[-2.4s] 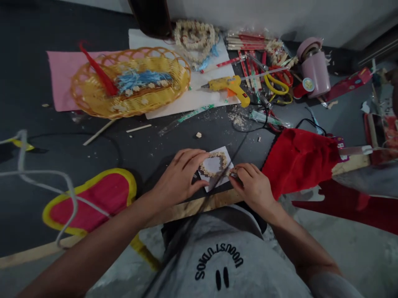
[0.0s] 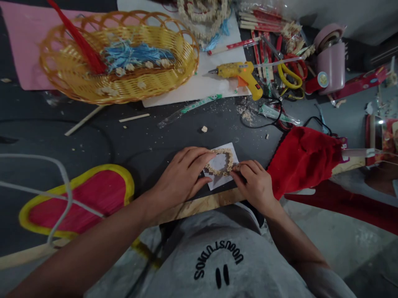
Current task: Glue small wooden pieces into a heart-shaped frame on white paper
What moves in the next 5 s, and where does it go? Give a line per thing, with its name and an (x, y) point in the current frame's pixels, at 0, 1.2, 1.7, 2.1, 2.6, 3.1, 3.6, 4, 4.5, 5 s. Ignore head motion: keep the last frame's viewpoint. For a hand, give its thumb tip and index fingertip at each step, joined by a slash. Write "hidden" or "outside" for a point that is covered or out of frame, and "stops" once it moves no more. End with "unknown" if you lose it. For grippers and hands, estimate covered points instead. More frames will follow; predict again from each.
left hand: (210, 174)/(215, 156) (210, 174)/(215, 155) (207, 174)/(215, 154) (208, 174)/(216, 153) (207, 174)/(215, 153) (207, 176)/(212, 154) (208, 181)/(209, 157) (212, 174)/(214, 162) (216, 168)/(217, 169) (216, 168)/(217, 170)
right hand: (232, 171)/(232, 173) (234, 173)/(235, 173) (226, 178)/(227, 177) (227, 176)/(226, 176) (227, 178)/(228, 175) (233, 177)/(236, 179) (237, 177)/(238, 175) (239, 171)/(236, 172) (236, 169)/(234, 173) (234, 169)/(233, 173)

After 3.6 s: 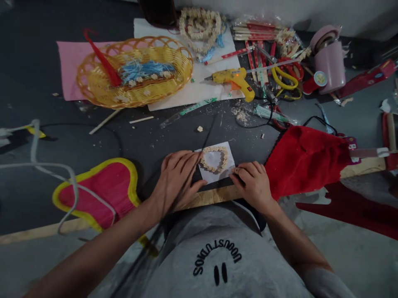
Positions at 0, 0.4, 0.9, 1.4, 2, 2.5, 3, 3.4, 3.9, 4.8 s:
left hand: (203, 177)/(203, 154) (206, 171)/(207, 159) (210, 165)/(212, 167) (210, 165)/(212, 168) (210, 165)/(212, 168) (210, 165)/(212, 168) (209, 166)/(214, 166) (208, 166)/(214, 167) (208, 166)/(215, 166) (208, 168)/(211, 166)
right hand: (231, 174)/(233, 173) (232, 168)/(230, 170) (229, 167)/(228, 171) (227, 167)/(227, 171) (227, 165)/(225, 168) (228, 167)/(225, 169) (223, 171)/(222, 170) (221, 170)/(220, 169) (222, 170)/(221, 169) (232, 169)/(230, 170)

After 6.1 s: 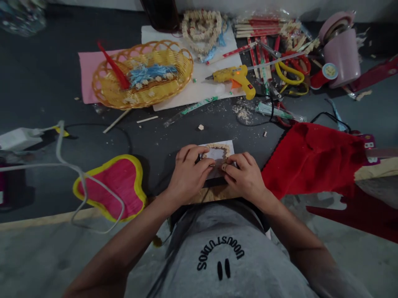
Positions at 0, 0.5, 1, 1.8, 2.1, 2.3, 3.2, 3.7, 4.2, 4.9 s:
left hand: (209, 166)/(213, 164) (209, 168)/(212, 165) (216, 169)/(216, 169) (216, 169)/(215, 171) (217, 170)/(214, 171) (217, 172)/(214, 171) (198, 165)/(200, 163) (190, 145)/(193, 142) (137, 80)/(144, 79) (144, 92)/(150, 91)
right hand: (224, 170)/(220, 168) (226, 170)/(223, 169) (231, 172)/(229, 172) (230, 171)/(229, 173) (231, 170)/(230, 173) (230, 170)/(230, 172) (218, 171)/(221, 172) (220, 171)/(223, 174) (221, 169)/(225, 174) (223, 164)/(226, 166)

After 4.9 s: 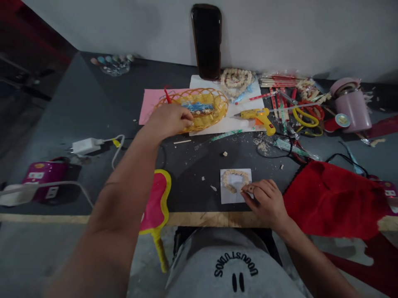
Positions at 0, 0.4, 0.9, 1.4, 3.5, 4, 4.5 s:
yellow hot glue gun: (259, 117) (259, 117) (259, 117) (259, 117) (275, 114) (277, 150) (277, 155)
small wooden piece: hidden (194, 114) (206, 147) (208, 165) (235, 192) stops
left hand: (188, 121)/(191, 120) (192, 115)/(190, 112) (206, 148)/(206, 144) (208, 166)/(209, 164) (232, 194)/(234, 191) (235, 194)/(236, 191) (232, 192)/(233, 190)
right hand: (244, 190)/(247, 192) (241, 199)/(242, 202) (238, 198)/(239, 200) (239, 198)/(239, 200) (270, 128)/(279, 126) (278, 165)/(278, 156) (278, 168)/(279, 162)

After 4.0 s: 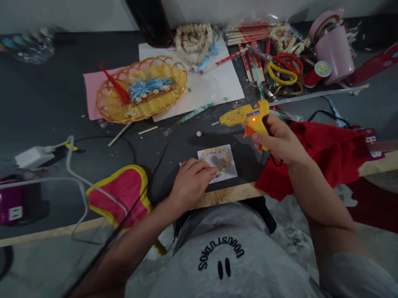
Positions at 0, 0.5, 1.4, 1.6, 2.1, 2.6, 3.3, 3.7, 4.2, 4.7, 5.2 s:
left hand: (215, 174)/(217, 172) (211, 173)/(215, 171) (208, 182)/(211, 177) (208, 184)/(211, 182) (207, 187)/(212, 184) (207, 177)/(209, 176) (216, 172)/(216, 170) (217, 171)/(217, 170) (217, 171)/(218, 169) (213, 171)/(216, 169) (208, 171)/(213, 167)
right hand: (250, 135)/(252, 125) (252, 138)/(255, 131) (224, 183)/(220, 181) (223, 179)/(220, 178) (220, 174)/(221, 176) (227, 174)/(225, 176) (230, 172)/(227, 172) (230, 171)/(228, 173) (230, 171)/(228, 173) (228, 172)/(225, 173) (222, 173)/(220, 171)

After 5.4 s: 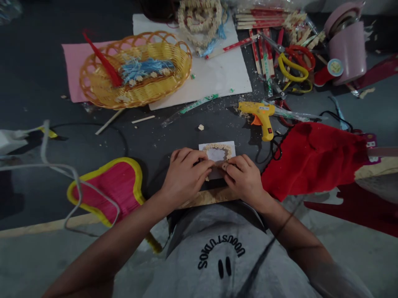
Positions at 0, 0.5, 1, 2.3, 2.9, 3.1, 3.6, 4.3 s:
left hand: (209, 167)/(212, 165) (205, 174)/(215, 170) (196, 180)/(210, 173) (200, 186)/(201, 169) (203, 185)/(206, 171) (211, 185)/(216, 173) (214, 185)/(219, 171) (213, 178)/(219, 173)
right hand: (223, 170)/(221, 169) (223, 169)/(220, 168) (221, 170)/(222, 168) (229, 175)/(226, 170) (231, 176)/(228, 171) stops

